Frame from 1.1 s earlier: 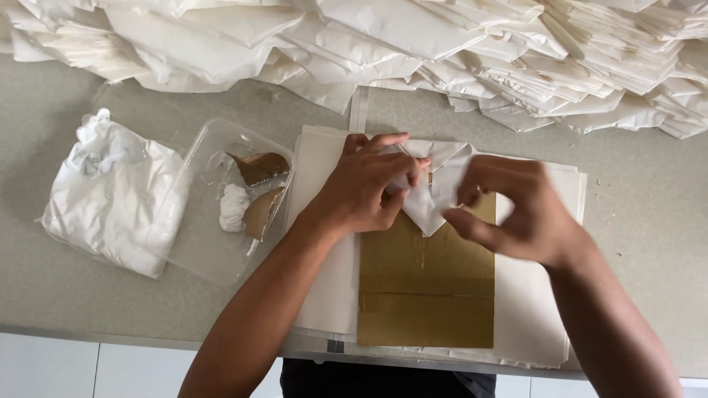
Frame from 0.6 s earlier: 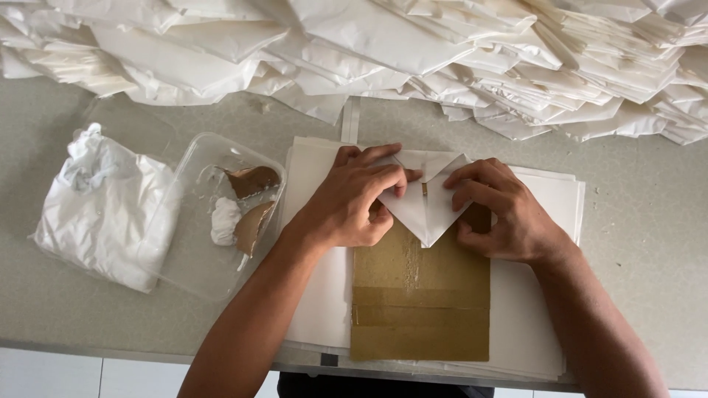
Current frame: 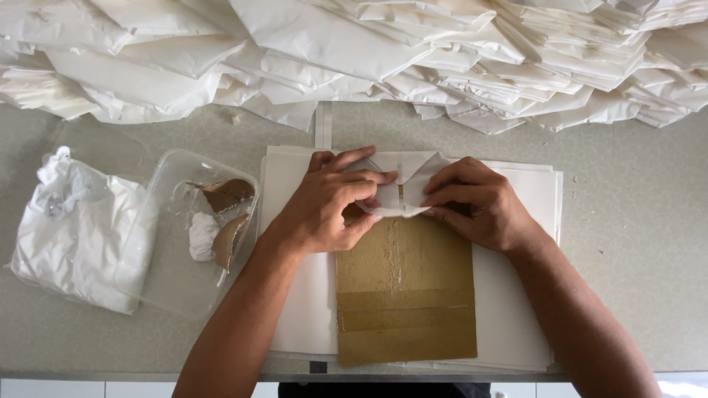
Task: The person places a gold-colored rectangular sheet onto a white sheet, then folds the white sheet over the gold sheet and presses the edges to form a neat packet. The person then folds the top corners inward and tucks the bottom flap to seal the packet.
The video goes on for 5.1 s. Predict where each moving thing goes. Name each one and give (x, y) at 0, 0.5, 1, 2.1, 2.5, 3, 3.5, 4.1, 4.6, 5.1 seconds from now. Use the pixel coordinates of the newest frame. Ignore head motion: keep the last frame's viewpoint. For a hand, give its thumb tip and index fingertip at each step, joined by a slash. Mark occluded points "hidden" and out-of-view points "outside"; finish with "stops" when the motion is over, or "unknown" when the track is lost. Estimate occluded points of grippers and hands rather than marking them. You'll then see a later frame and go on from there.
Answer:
white folded paper packet: (403, 186) (405, 182) (403, 181) (408, 167) (407, 167) (404, 168) (395, 174) (382, 180) (373, 175) (370, 204)
gold rectangular sheet: (405, 279) (405, 279) (405, 279) (405, 279) (405, 279) (405, 279) (405, 279) (409, 285) (409, 282) (413, 310)
left hand: (374, 215)/(369, 214) (379, 203)/(375, 205) (374, 195)/(374, 193) (349, 187)/(399, 149) (374, 185)/(393, 163) (374, 183)/(394, 154) (377, 185)/(385, 151) (354, 187)/(349, 155) (336, 186)/(335, 158) (365, 178)/(368, 164)
right hand: (427, 207)/(428, 206) (424, 194)/(428, 194) (421, 192)/(433, 185) (437, 174)/(433, 159) (425, 182)/(425, 149) (414, 169)/(422, 153) (406, 158)/(439, 156) (405, 156)/(411, 167) (392, 153)/(404, 135) (382, 193)/(407, 192)

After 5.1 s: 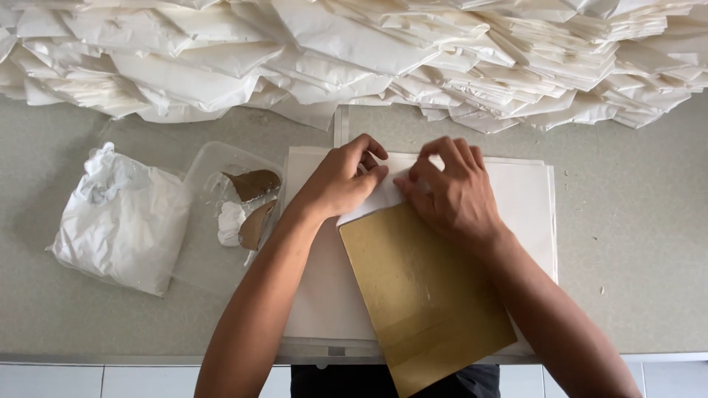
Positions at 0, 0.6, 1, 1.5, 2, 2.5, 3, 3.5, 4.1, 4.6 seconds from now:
white folded paper packet: (386, 192) (399, 188) (396, 220) (388, 199) (389, 188) (397, 184) (397, 193) (396, 189) (365, 199) (366, 193)
gold rectangular sheet: (427, 292) (408, 291) (456, 345) (463, 309) (473, 278) (472, 281) (473, 286) (474, 281) (464, 264) (464, 266)
left hand: (382, 168)/(384, 158) (378, 170)/(384, 158) (360, 149)/(358, 145) (324, 134)/(302, 127) (339, 128)/(318, 118) (352, 139)/(336, 116) (345, 140)/(333, 137) (339, 139)/(327, 136) (411, 192)/(408, 153) (409, 181)/(401, 163)
right hand: (398, 179)/(419, 181) (415, 204)/(438, 206) (569, 314)/(490, 325) (470, 243)/(470, 209) (469, 210)/(465, 175) (466, 204)/(471, 168) (473, 201)/(469, 173) (472, 189)/(472, 168) (448, 183)/(446, 165) (436, 204)/(445, 196)

